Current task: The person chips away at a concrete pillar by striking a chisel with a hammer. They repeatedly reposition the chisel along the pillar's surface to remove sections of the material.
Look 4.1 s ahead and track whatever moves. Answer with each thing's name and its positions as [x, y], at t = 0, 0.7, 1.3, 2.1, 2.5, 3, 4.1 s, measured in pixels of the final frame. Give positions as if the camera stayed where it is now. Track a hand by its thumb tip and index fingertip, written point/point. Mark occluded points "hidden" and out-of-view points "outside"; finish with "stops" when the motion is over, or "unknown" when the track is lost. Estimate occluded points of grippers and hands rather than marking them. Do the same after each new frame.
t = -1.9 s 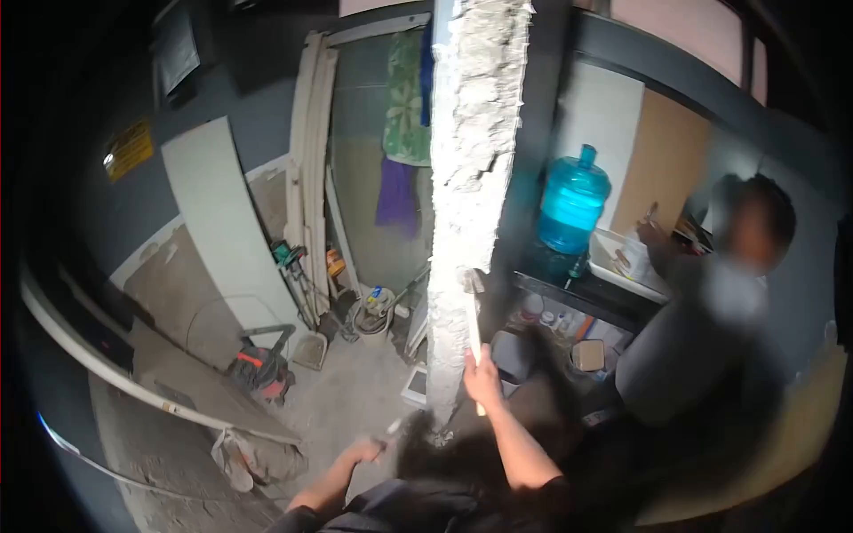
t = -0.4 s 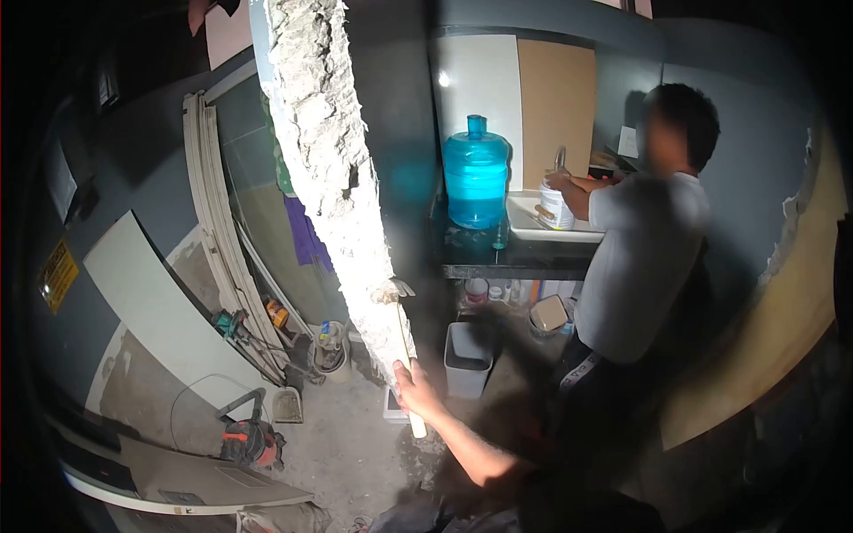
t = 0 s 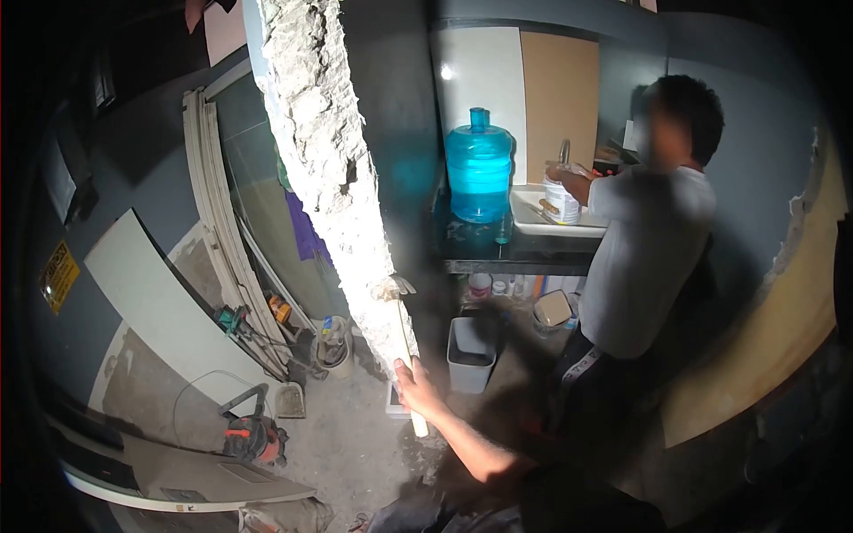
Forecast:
claw hammer with wooden handle: [405, 344] [406, 343] [406, 344] [400, 345] [411, 350] [428, 332] [427, 274]
flat metal chisel: hidden hidden hidden [338, 463] [338, 364] [339, 269] [340, 254]
left hand: [398, 460]/[381, 462] [366, 511]/[371, 511] [368, 515]/[372, 511] [343, 474]/[337, 463] [338, 391]/[340, 385] [334, 294]/[335, 286] [340, 269]/[341, 277]
right hand: [396, 363]/[399, 373] [398, 363]/[401, 369] [397, 362]/[400, 370] [395, 365]/[398, 371] [404, 367]/[414, 381] [430, 360]/[424, 378] [417, 306]/[406, 311]

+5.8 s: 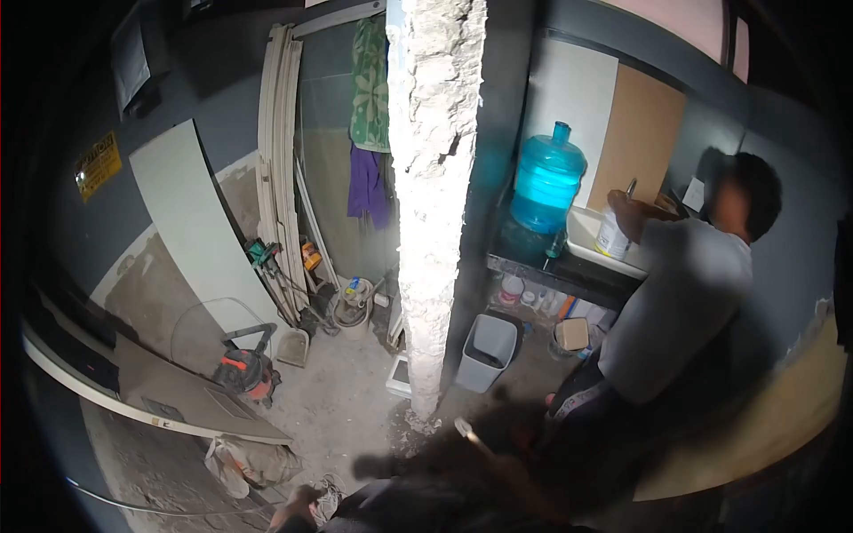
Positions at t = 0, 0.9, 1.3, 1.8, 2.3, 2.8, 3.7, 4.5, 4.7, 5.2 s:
claw hammer with wooden handle: [476, 441] [483, 384] [513, 335] [500, 331] [490, 295] [477, 258] [461, 259] [481, 242] [457, 262] [474, 252]
flat metal chisel: hidden [350, 266] [373, 216] [408, 220] stops
left hand: [323, 485]/[319, 495] [343, 287]/[353, 300] [371, 232]/[364, 244] [402, 236]/[388, 237] [405, 233]/[389, 236] [417, 228]/[398, 238] stops
right hand: [483, 466]/[492, 465] [466, 404]/[474, 415] [514, 362]/[488, 376] [499, 355]/[473, 367] [469, 308]/[446, 307] [468, 274]/[444, 291] [465, 264]/[452, 293] [465, 264]/[448, 284] [455, 276]/[442, 296] [468, 268]/[449, 288]

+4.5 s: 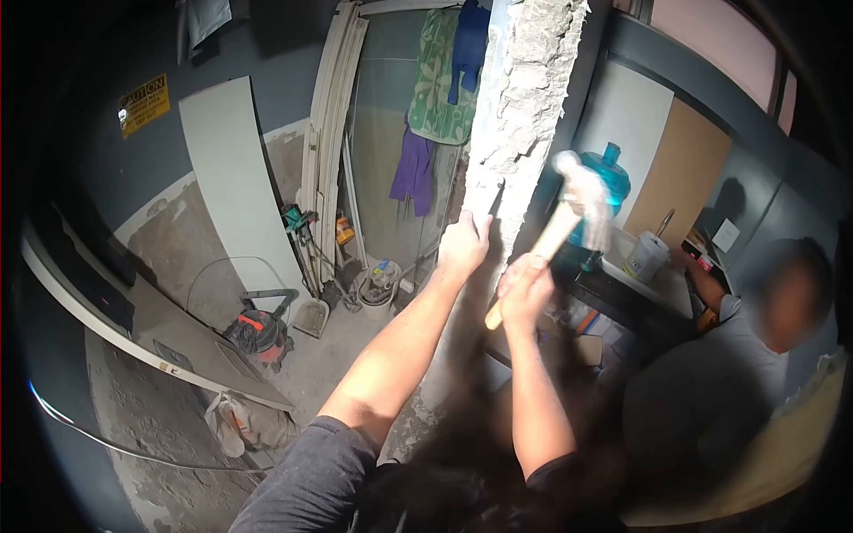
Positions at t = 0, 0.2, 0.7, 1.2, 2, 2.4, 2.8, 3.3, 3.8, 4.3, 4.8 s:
claw hammer with wooden handle: [549, 240] [521, 254] [544, 247] [574, 245] [488, 357] [464, 402] [484, 382] [548, 323] [586, 313] [515, 284] [544, 304]
flat metal chisel: [485, 204] [482, 205] [482, 204] [483, 205] [364, 389] [375, 359] [448, 236] [493, 229] [496, 224] [490, 220] [510, 209]
left hand: [489, 219]/[468, 224] [486, 220]/[466, 226] [487, 219]/[467, 224] [489, 220]/[469, 223] [367, 392]/[354, 401] [373, 370]/[366, 372] [441, 261]/[445, 263] [481, 244]/[475, 226] [493, 239]/[485, 224] [487, 236]/[477, 220] [501, 230]/[493, 213]
right hand: [533, 256]/[511, 273] [518, 267]/[501, 284] [537, 260]/[513, 276] [553, 257]/[521, 270] [474, 370]/[480, 379] [459, 423]/[468, 430] [473, 399]/[478, 410] [549, 339]/[525, 344] [586, 330]/[552, 331] [512, 296]/[492, 305] [538, 317]/[513, 323]

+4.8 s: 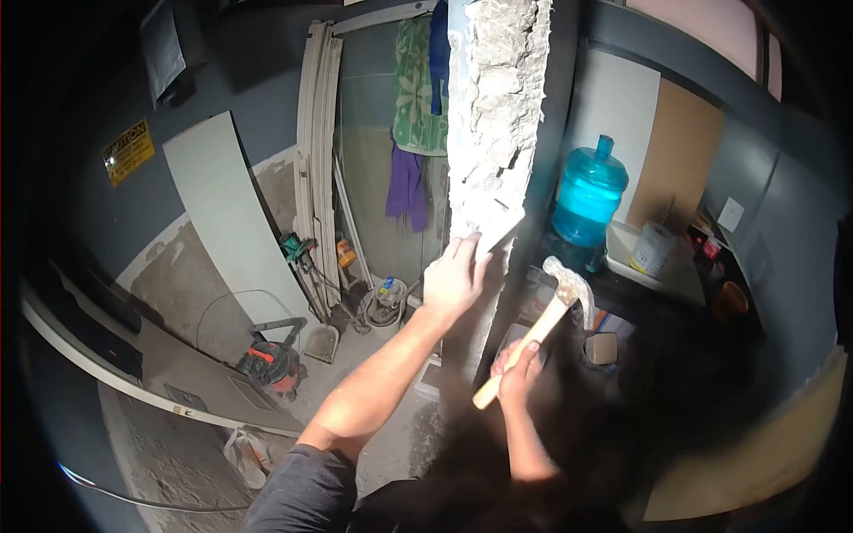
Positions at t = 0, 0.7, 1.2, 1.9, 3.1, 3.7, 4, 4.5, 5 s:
claw hammer with wooden handle: [544, 326] [573, 331] [574, 323] [570, 306] [512, 276] [550, 315] [571, 308] [550, 271] [540, 252]
flat metal chisel: [496, 232] [472, 216] [490, 236] [482, 214] [461, 231] [474, 223] stops
left hand: [489, 256]/[478, 238] [462, 237]/[454, 220] [476, 254]/[469, 238] [474, 238]/[463, 225] [461, 249]/[452, 244] [469, 252]/[458, 239] [468, 243]/[460, 234] [470, 240]/[463, 236] [475, 241]/[465, 236]
right hand: [538, 341]/[514, 348] [537, 341]/[524, 327] [547, 334]/[530, 330] [536, 311]/[523, 308] [507, 300]/[502, 308] [538, 337]/[523, 347] [534, 317]/[527, 317] [514, 287]/[518, 287] [511, 277]/[514, 281]

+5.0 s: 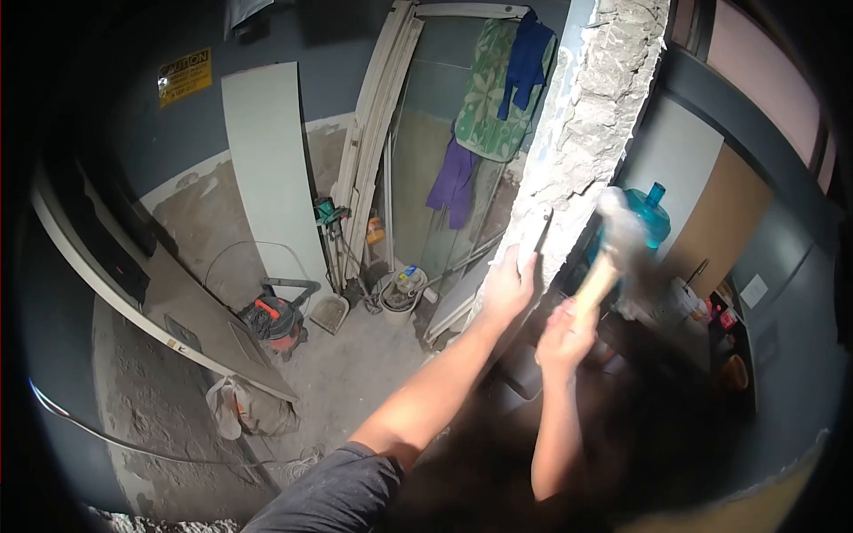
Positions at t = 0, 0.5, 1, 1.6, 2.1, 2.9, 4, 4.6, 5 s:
claw hammer with wooden handle: [596, 284] [563, 290] [542, 390] [555, 377] [673, 373] [657, 350] [663, 383] [666, 369] [667, 353]
flat metal chisel: [530, 237] [529, 240] [436, 341] [575, 261] [586, 249] [587, 246] [425, 355] [561, 249] [562, 246]
left hand: [533, 256]/[522, 247] [534, 257]/[520, 253] [430, 356]/[418, 351] [562, 284]/[553, 269] [580, 265]/[562, 261] [580, 265]/[559, 263] [421, 370]/[419, 366] [557, 267]/[537, 261] [562, 261]/[542, 261]
right hand: [564, 300]/[563, 304] [553, 300]/[556, 308] [535, 399]/[529, 410] [551, 389]/[536, 402] [667, 388]/[637, 376] [648, 356]/[615, 348] [652, 396]/[623, 399] [655, 380]/[626, 388] [650, 357]/[619, 355]

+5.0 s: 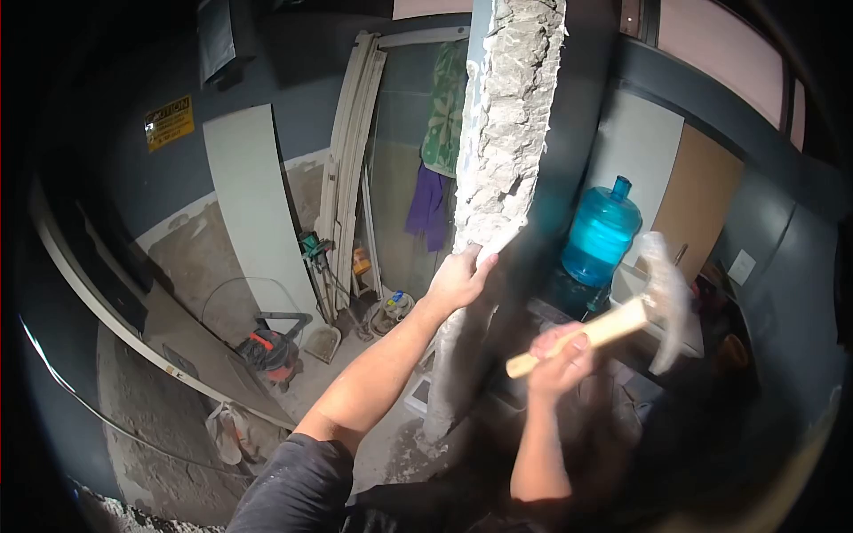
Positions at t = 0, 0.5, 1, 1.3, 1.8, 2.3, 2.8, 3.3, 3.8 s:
claw hammer with wooden handle: [605, 329] [600, 319] [596, 304] [557, 303] [537, 306] [534, 307] [571, 313] [568, 339] [611, 333]
flat metal chisel: [494, 244] [497, 240] [498, 242] [492, 243] [482, 247] [480, 245] [485, 242] [452, 282] [480, 246]
left hand: [495, 258]/[480, 261] [501, 255]/[486, 264] [504, 253]/[488, 261] [499, 254]/[481, 258] [484, 256]/[469, 263] [482, 257]/[465, 266] [488, 255]/[470, 265] [451, 297]/[438, 304] [478, 261]/[464, 266]
right hand: [584, 335]/[555, 337] [577, 323]/[551, 323] [574, 305]/[553, 314] [545, 321]/[532, 335] [525, 320]/[515, 332] [517, 324]/[508, 332] [544, 321]/[530, 329] [553, 350]/[533, 361] [598, 343]/[562, 345]

